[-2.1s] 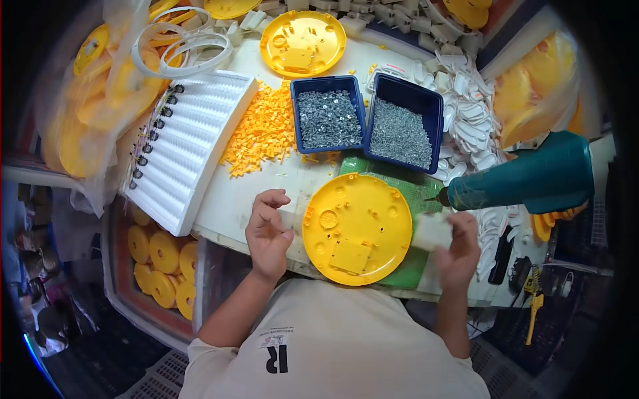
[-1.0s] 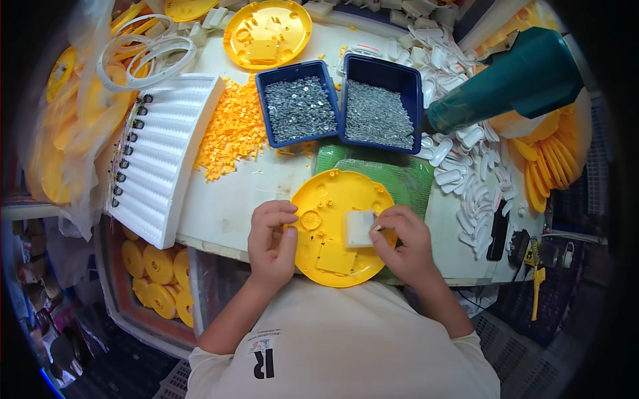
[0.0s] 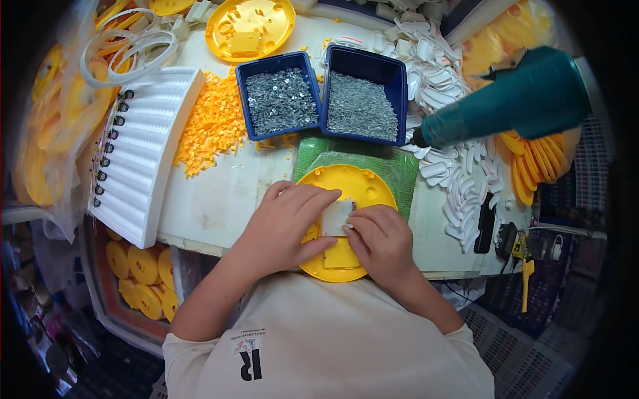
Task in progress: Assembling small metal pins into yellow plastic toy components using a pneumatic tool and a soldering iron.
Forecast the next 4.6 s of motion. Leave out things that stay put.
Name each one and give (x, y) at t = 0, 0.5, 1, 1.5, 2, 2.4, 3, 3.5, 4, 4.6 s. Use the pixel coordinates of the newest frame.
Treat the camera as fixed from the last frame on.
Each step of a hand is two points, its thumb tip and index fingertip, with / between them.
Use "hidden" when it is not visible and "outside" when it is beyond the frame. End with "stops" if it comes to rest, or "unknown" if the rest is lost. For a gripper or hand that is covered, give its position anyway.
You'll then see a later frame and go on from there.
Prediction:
yellow round toy base: (344, 223) (352, 211) stops
white square gearbox: (337, 217) (347, 206) (353, 208) (352, 208) (352, 208) (352, 208) (352, 208) (352, 208) (352, 208) (356, 211)
teal power screwdriver: (509, 102) (509, 102) (509, 102) (509, 102) (509, 102) (509, 102) (509, 102) (509, 102) (509, 102) (469, 189)
left hand: (328, 239)/(336, 192) (340, 228)/(348, 182) (344, 220)/(360, 173) (344, 115)/(342, 108) (336, 172)/(335, 164) (337, 198)/(332, 192) (340, 113)/(341, 106) (338, 146)/(340, 140) (334, 231)/(331, 223) (349, 233)/(360, 193)
right hand: (350, 230)/(352, 224) (368, 217)/(355, 200) (381, 120)/(384, 112) (388, 123)/(389, 117) (363, 197)/(362, 189) (397, 152)/(397, 142) (389, 134)/(389, 129) (365, 230)/(366, 223) (467, 187)/(470, 120) (496, 217)/(438, 150)

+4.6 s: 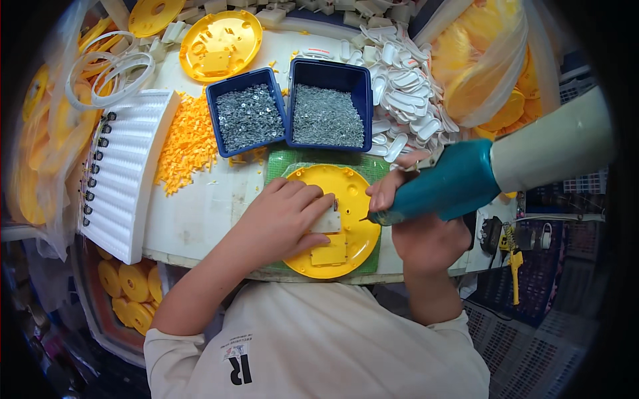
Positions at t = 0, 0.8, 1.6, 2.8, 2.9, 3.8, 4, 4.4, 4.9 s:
teal power screwdriver: (439, 187) (415, 247) (410, 179) (390, 228) (384, 233) (455, 163) (464, 149) (465, 108) (465, 108)
small black speaker with wired circuit board: hidden hidden hidden hidden hidden hidden hidden (118, 115) (85, 111)
right hand: (462, 212)/(399, 151) (417, 250)/(352, 224) (437, 190)/(356, 155) (429, 228)/(334, 185) (427, 232)/(334, 194) (499, 187)/(440, 102) (464, 173)/(435, 122) (427, 197)/(422, 170) (385, 210)/(376, 187)

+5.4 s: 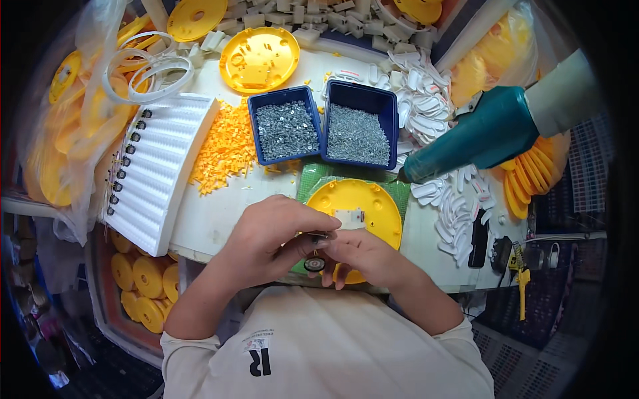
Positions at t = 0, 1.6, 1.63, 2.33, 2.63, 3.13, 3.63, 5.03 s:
teal power screwdriver: (474, 138) (474, 138) (474, 138) (434, 217) (432, 222) (416, 206) (403, 196) (436, 215)
small black speaker with wired circuit board: (315, 263) (332, 230) stops
left hand: (316, 241)/(330, 228) (288, 135)/(285, 131) (290, 136)/(286, 132) (333, 247)/(328, 240) (337, 249)/(332, 242) (327, 257)/(316, 245) (334, 271)/(318, 260) (307, 187)/(303, 178)
right hand: (324, 240)/(307, 251) (449, 207)/(457, 164) (465, 209)/(469, 151) (471, 232)/(379, 193) (466, 243)/(380, 198) (454, 221)/(376, 175) (450, 211)/(369, 169) (470, 235)/(382, 182)

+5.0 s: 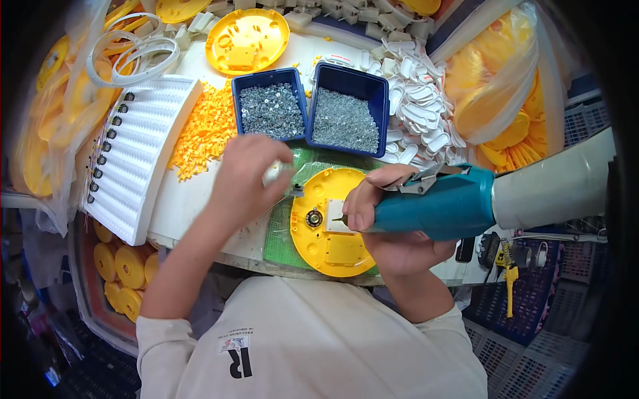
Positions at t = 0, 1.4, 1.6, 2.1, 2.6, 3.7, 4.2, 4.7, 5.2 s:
teal power screwdriver: (429, 205) (432, 209) (430, 210) (413, 212) (405, 212) (466, 142) (426, 90) stops
left hand: (289, 173)/(285, 163) (310, 229)/(317, 218) (313, 229)/(319, 215) (313, 261)/(311, 217) (315, 263)/(310, 219) (284, 199)/(280, 184) (283, 202)/(289, 178) (279, 225)/(288, 186) (276, 216)/(285, 192)
right hand: (465, 229)/(370, 168) (468, 230)/(369, 169) (468, 233)/(368, 172) (443, 232)/(359, 185) (437, 229)/(351, 183) (496, 183)/(425, 107) (438, 219)/(428, 196) (358, 238)/(362, 226) (358, 237)/(362, 225)

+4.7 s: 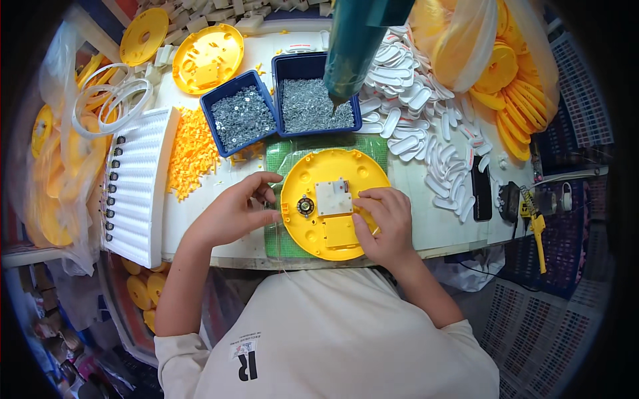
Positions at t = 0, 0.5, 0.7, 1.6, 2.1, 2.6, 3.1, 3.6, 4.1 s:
yellow soldering iron: (537, 225) (537, 225) (537, 225) (537, 225) (536, 225) (515, 229) (375, 244) (368, 240) (363, 240)
left hand: (277, 221)/(279, 182) (271, 213)/(275, 188) (273, 218)/(291, 203) (242, 215)/(246, 209) (277, 229)/(277, 229) (302, 245)/(305, 241) (302, 223)/(303, 218) (303, 213)/(302, 210) (304, 212)/(302, 212)
right hand: (358, 217)/(359, 204) (359, 216)/(359, 203) (359, 216)/(360, 204) (478, 224)/(478, 218) (536, 230)/(536, 229) (518, 236)/(526, 223) (388, 261)/(401, 237) (381, 259)/(391, 235) (377, 259)/(386, 235)

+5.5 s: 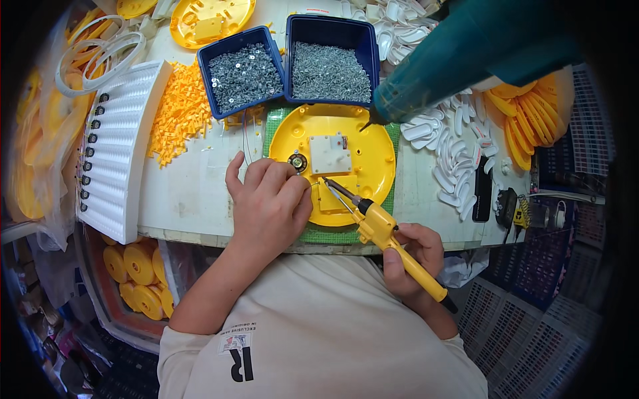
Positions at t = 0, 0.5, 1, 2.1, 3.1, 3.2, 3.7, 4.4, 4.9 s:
yellow soldering iron: (382, 231) (384, 231) (391, 228) (432, 238) (416, 247) (416, 247) (416, 249) (433, 236) (442, 200)
right hand: (381, 252)/(400, 227) (383, 253)/(402, 227) (390, 251)/(409, 224) (428, 253)/(444, 235) (406, 266)/(421, 246) (406, 266)/(422, 246) (406, 268)/(421, 247) (427, 258)/(446, 231) (426, 233)/(428, 197)

